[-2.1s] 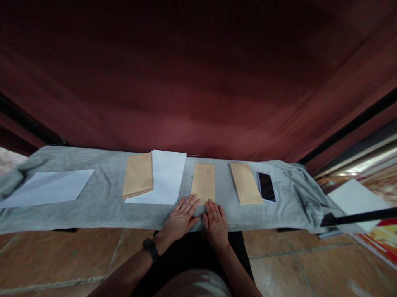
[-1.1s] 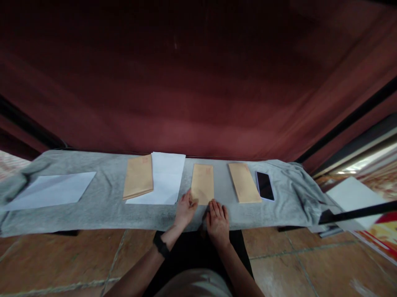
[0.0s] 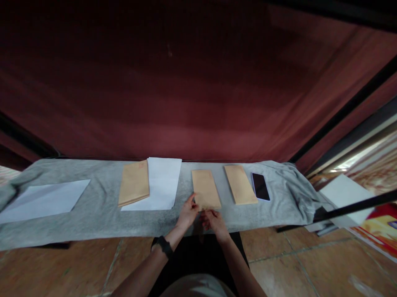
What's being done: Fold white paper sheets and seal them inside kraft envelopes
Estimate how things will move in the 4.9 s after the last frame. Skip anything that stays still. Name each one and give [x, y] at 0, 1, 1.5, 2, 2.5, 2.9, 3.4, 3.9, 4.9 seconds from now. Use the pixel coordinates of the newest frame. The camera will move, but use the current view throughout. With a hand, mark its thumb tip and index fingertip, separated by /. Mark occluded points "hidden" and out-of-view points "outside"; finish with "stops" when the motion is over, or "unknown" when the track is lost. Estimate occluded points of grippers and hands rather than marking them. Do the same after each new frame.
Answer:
left hand: [199, 207]/[198, 194] [210, 188]/[211, 178] [212, 186]/[213, 177] [212, 195]/[213, 185] [213, 202]/[214, 191] [211, 209]/[215, 198] [210, 230]/[214, 211] [206, 235]/[209, 213] [203, 235]/[206, 215]
right hand: [207, 207]/[203, 215] [211, 220]/[205, 210] [210, 220]/[205, 210] [211, 220]/[206, 211] [213, 219]/[208, 213] [215, 218]/[210, 211] [215, 217]/[211, 210] [210, 222]/[207, 209] [208, 216]/[205, 204]

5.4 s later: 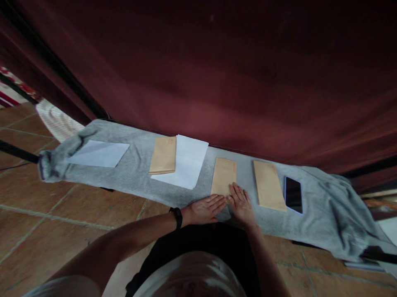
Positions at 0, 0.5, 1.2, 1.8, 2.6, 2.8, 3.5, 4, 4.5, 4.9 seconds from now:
left hand: [218, 221]/[226, 205] [215, 221]/[223, 205] [219, 203]/[222, 191] [232, 181]/[233, 170] [233, 187]/[236, 177] [233, 191]/[237, 180] [232, 203]/[237, 191] [230, 215]/[234, 199] [219, 215]/[228, 203] [219, 212]/[225, 203]
right hand: [230, 198]/[230, 186] [231, 199]/[231, 187] [233, 199]/[233, 187] [233, 198]/[234, 188] [236, 197]/[234, 188] [237, 197]/[234, 188] [237, 198]/[235, 188] [238, 198]/[235, 189] [232, 198]/[229, 189] [226, 188]/[226, 177]

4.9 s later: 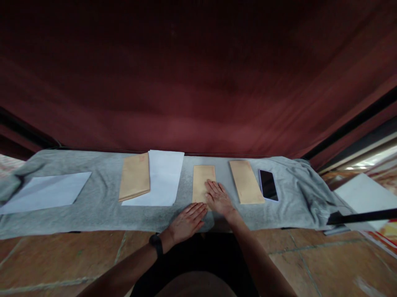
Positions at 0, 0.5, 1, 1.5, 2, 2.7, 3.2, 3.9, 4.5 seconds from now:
left hand: [203, 224]/[208, 212] [204, 224]/[207, 212] [203, 223]/[207, 213] [201, 223]/[204, 214] [195, 223]/[198, 211] [205, 211]/[207, 196] [211, 200]/[211, 188] [217, 194]/[215, 182] [217, 194]/[215, 182]
right hand: [208, 195]/[206, 184] [200, 188]/[200, 177] [197, 195]/[192, 188] [199, 206]/[198, 194] [207, 218]/[206, 204] [210, 220]/[210, 206] stops

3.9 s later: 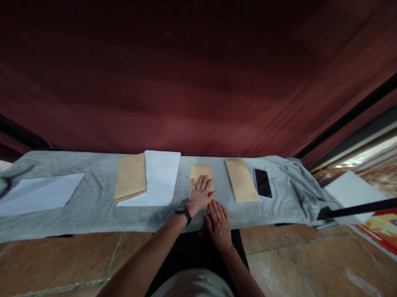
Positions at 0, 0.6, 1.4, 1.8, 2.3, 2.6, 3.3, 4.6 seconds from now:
left hand: [214, 193]/[212, 181] [213, 193]/[212, 181] [204, 203]/[207, 191] [200, 207]/[200, 194] [191, 208]/[193, 196] [191, 208]/[194, 196] [202, 226]/[206, 209] [204, 232]/[206, 211]

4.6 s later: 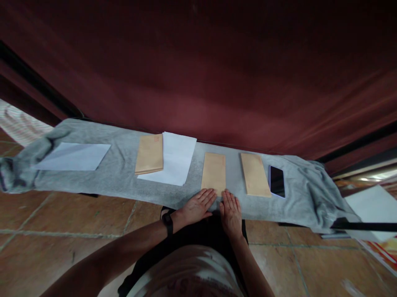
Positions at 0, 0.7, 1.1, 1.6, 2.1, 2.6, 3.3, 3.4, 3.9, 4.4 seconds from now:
kraft envelope: [214, 174] [214, 174] [214, 174] [214, 174] [214, 174] [216, 172] [258, 172] [258, 173] [258, 176] [255, 175]
left hand: [212, 215]/[216, 197] [218, 191]/[223, 181] [221, 178]/[222, 166] [213, 182]/[210, 168] [204, 180]/[203, 174] [212, 186]/[210, 185] [216, 188]/[214, 189] [213, 188]/[212, 189] [182, 185]/[182, 177] [178, 187]/[180, 180]
right hand: [222, 205]/[223, 193] [221, 204]/[222, 193] [222, 204]/[222, 192] [221, 204]/[222, 192] [223, 201]/[221, 189] [231, 201]/[229, 194] [259, 188]/[255, 195] [259, 188]/[256, 195] [260, 190]/[258, 196] [257, 191]/[253, 196]

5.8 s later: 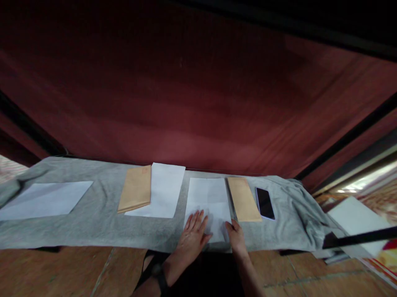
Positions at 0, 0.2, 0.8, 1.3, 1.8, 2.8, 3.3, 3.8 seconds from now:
left hand: [208, 235]/[209, 220] [203, 233]/[203, 217] [201, 221]/[204, 207] [195, 221]/[193, 206] [192, 232]/[191, 215] [183, 232]/[194, 227] [187, 203]/[188, 203] [187, 210]/[190, 198]

